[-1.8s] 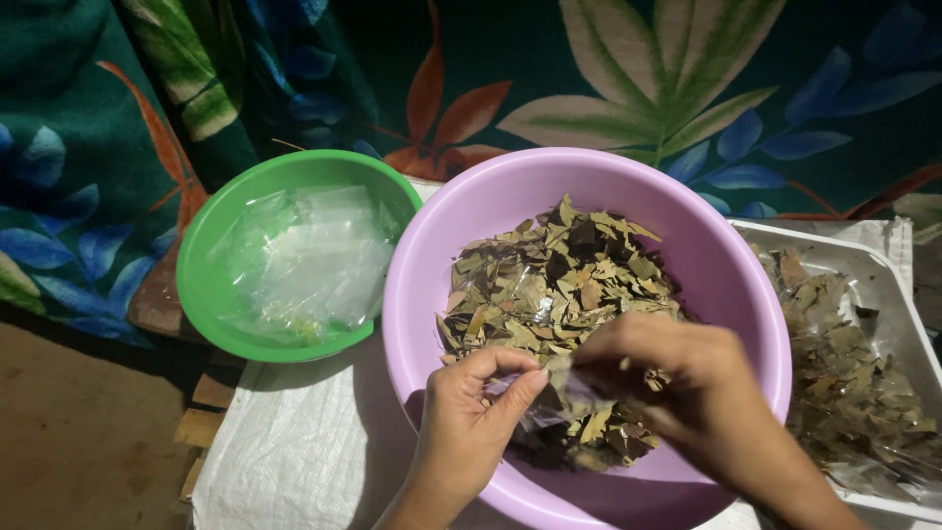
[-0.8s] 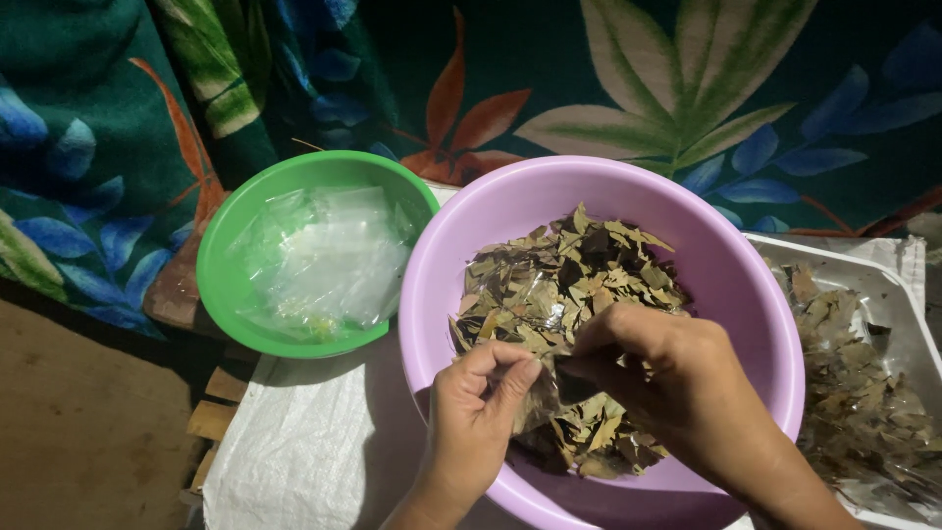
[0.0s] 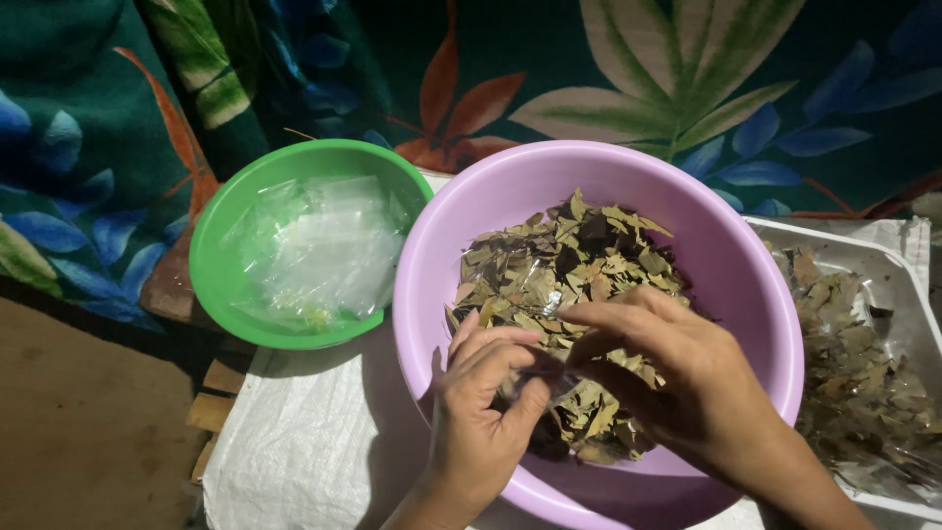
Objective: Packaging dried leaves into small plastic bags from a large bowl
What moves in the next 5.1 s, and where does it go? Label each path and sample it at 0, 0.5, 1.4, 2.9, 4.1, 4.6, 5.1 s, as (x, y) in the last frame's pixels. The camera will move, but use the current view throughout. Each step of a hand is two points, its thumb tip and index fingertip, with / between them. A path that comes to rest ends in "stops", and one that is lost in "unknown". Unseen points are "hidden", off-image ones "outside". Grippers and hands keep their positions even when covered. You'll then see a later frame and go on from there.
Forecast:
small clear plastic bag: (536, 383) (531, 377) (526, 383) (543, 394) (512, 369) (551, 393) (550, 389)
pinch of dried leaves: (557, 350) (564, 349) (556, 362) (641, 372) (680, 315) (660, 373) (639, 357)
left hand: (551, 375)/(542, 369) (556, 381)/(552, 366) (548, 370)/(538, 370) (545, 389)/(556, 368) (506, 334)/(479, 269) (544, 361)/(509, 282) (551, 368)/(516, 294)
right hand: (590, 371)/(565, 316) (584, 376)/(578, 365) (568, 375)/(596, 376) (648, 368)/(654, 365) (702, 328)/(708, 301) (667, 374)/(674, 372) (635, 378)/(630, 338)

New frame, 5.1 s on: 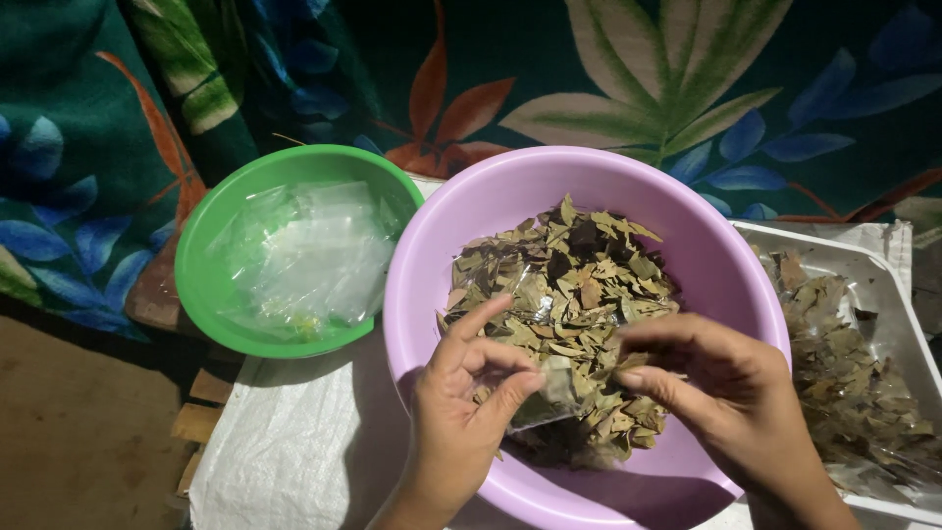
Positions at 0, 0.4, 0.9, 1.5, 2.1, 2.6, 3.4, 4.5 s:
small clear plastic bag: (542, 395) (545, 404) (543, 403) (543, 411) (566, 407) (573, 418) (519, 354) (543, 361)
pinch of dried leaves: (630, 362) (592, 387) hidden hidden hidden hidden hidden hidden
left hand: (543, 374)/(507, 300) (550, 388)/(517, 318) (556, 395)/(509, 305) (561, 396)/(508, 310) (573, 422)/(564, 362) (568, 419)/(562, 403) (512, 357)/(507, 344) (535, 361)/(532, 327)
right hand: (627, 383)/(621, 343) (611, 396)/(602, 385) (575, 383)/(582, 389) (573, 408)/(581, 410) (576, 414)/(614, 407) (591, 418)/(585, 419) (541, 388)/(534, 359) (600, 330)/(622, 290)

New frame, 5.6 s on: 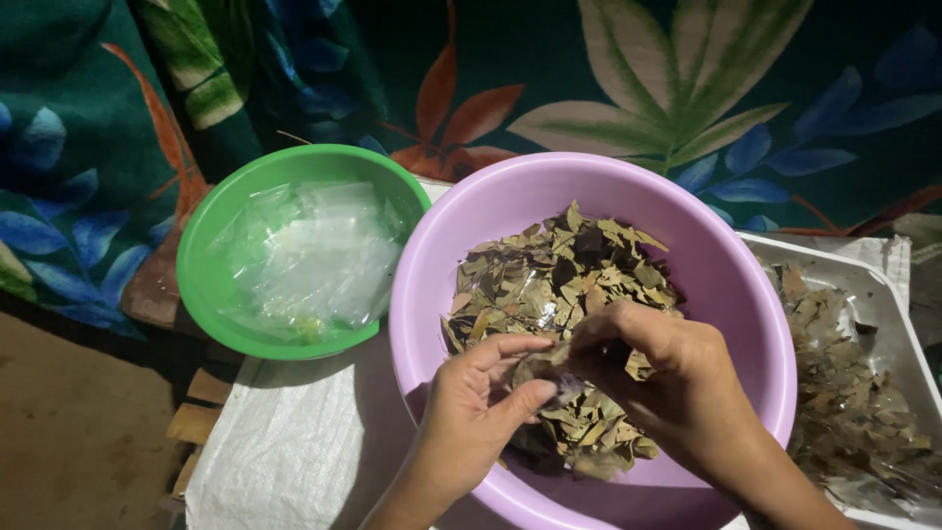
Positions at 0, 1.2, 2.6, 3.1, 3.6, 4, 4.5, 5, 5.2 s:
small clear plastic bag: (542, 377) (519, 384) (530, 386) (524, 381) (532, 380) (528, 379) (533, 385) stops
left hand: (556, 388)/(554, 348) (543, 377)/(543, 372) (539, 374)/(540, 367) (525, 365)/(529, 363) (524, 362)/(542, 356) (528, 367)/(538, 350) (522, 366)/(541, 360) (546, 377)/(550, 365) (536, 368)/(544, 364)
right hand: (572, 367)/(576, 360) (583, 374)/(580, 310) (578, 381)/(584, 354) (571, 392)/(575, 390) (562, 377)/(557, 375) (550, 377)/(532, 384) (533, 384)/(543, 387) (547, 371)/(553, 371) (552, 385)/(523, 382)

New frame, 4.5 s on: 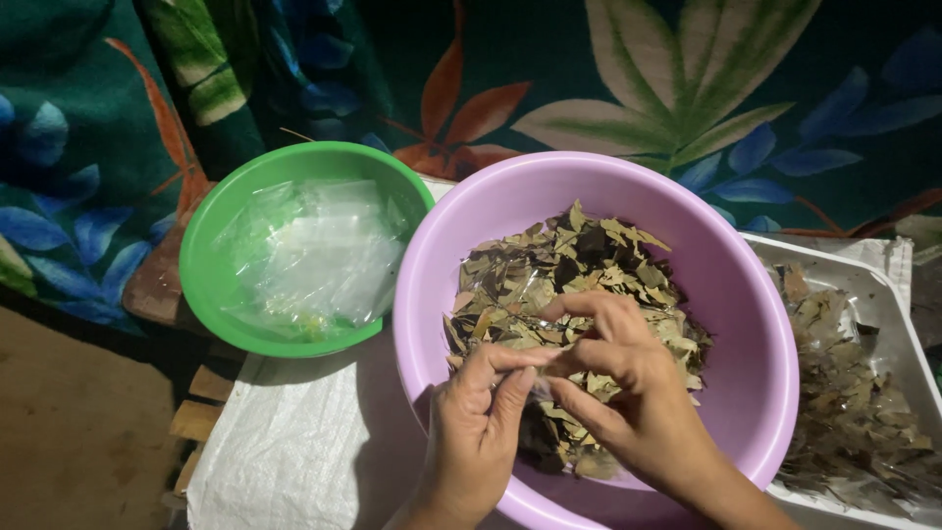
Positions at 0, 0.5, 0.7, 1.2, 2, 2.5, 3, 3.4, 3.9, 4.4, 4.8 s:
small clear plastic bag: (539, 386) (543, 386) (543, 387) (542, 396) (546, 393) (548, 397) (536, 398) (549, 413) (550, 424) (577, 430) (567, 400)
left hand: (529, 367)/(548, 361) (552, 378)/(555, 367) (542, 369)/(550, 365) (542, 370)/(547, 377) (539, 371)/(547, 403) (543, 373)/(564, 393) (543, 412)/(557, 364) (555, 423)/(563, 375) (508, 425)/(540, 402) (577, 432)/(578, 376) (576, 403)/(561, 368)
right hand: (539, 385)/(549, 388) (553, 372)/(559, 373) (558, 386)/(529, 383) (550, 417)/(563, 414) (559, 377)/(549, 354) (568, 387)/(548, 358) (569, 380)/(597, 392) (570, 393)/(603, 409) (552, 445)/(565, 450) (623, 426)/(601, 421) (601, 423)/(594, 406)

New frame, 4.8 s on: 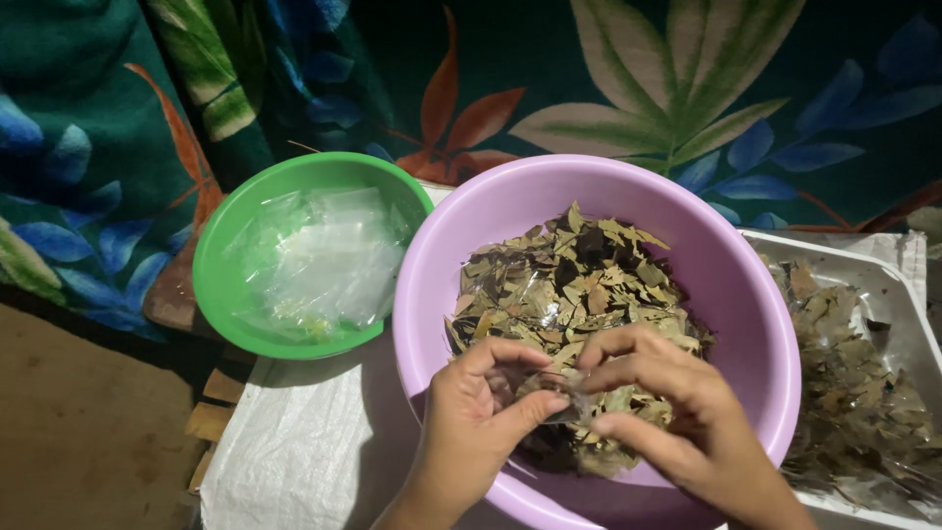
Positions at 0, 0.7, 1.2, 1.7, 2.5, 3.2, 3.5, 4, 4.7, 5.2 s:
small clear plastic bag: (556, 397) (556, 405) (568, 425) (553, 435) (578, 424) outside (880, 492) (854, 460) (828, 449) hidden
left hand: (567, 401)/(551, 367) (549, 412)/(566, 392) (551, 426)/(565, 408) (549, 444)/(562, 422) (563, 439)/(578, 386) (574, 450)/(574, 376) (575, 450)/(574, 378) (572, 449)/(568, 377) (549, 439)/(553, 399) (552, 449)/(550, 409)
right hand: (588, 419)/(582, 403) (588, 421)/(584, 394) (589, 416)/(608, 419) (587, 454)/(574, 422) (583, 481)/(607, 437) outside/(917, 523) outside/(810, 521) (834, 488)/(821, 493) (836, 465)/(812, 423) (616, 448)/(552, 358)

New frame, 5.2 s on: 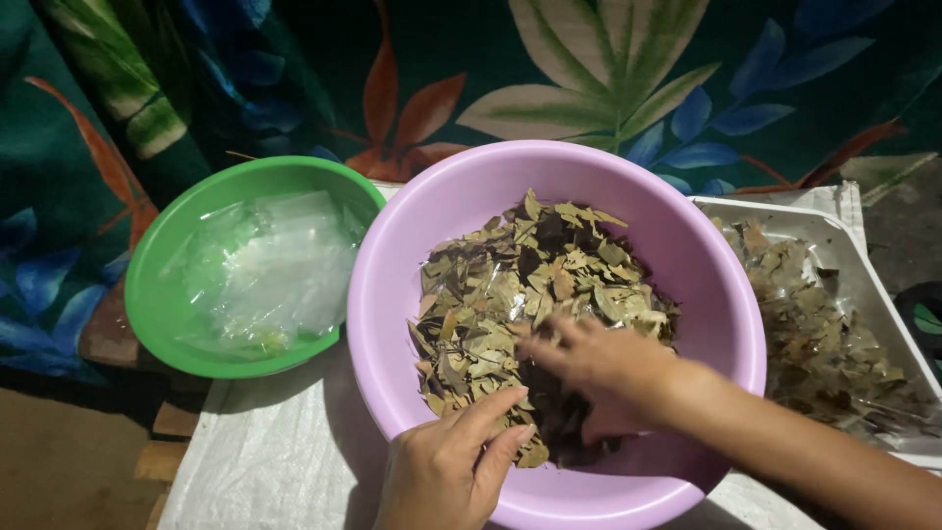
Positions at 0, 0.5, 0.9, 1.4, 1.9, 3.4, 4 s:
small clear plastic bag: (505, 293) (505, 293) (505, 293) (505, 293) (505, 293) (501, 343) (499, 341)
left hand: (524, 429)/(517, 390) (501, 373)/(501, 314) (495, 356)/(494, 348) (505, 360)/(494, 345) (520, 370)/(490, 312) (489, 373)/(485, 309) (500, 364)/(490, 322)
right hand: (592, 424)/(520, 343) (555, 375)/(517, 339) (551, 335)/(566, 343) (606, 321)/(593, 300) (550, 324)/(540, 322) (494, 340)/(501, 340) (536, 313)/(538, 313)

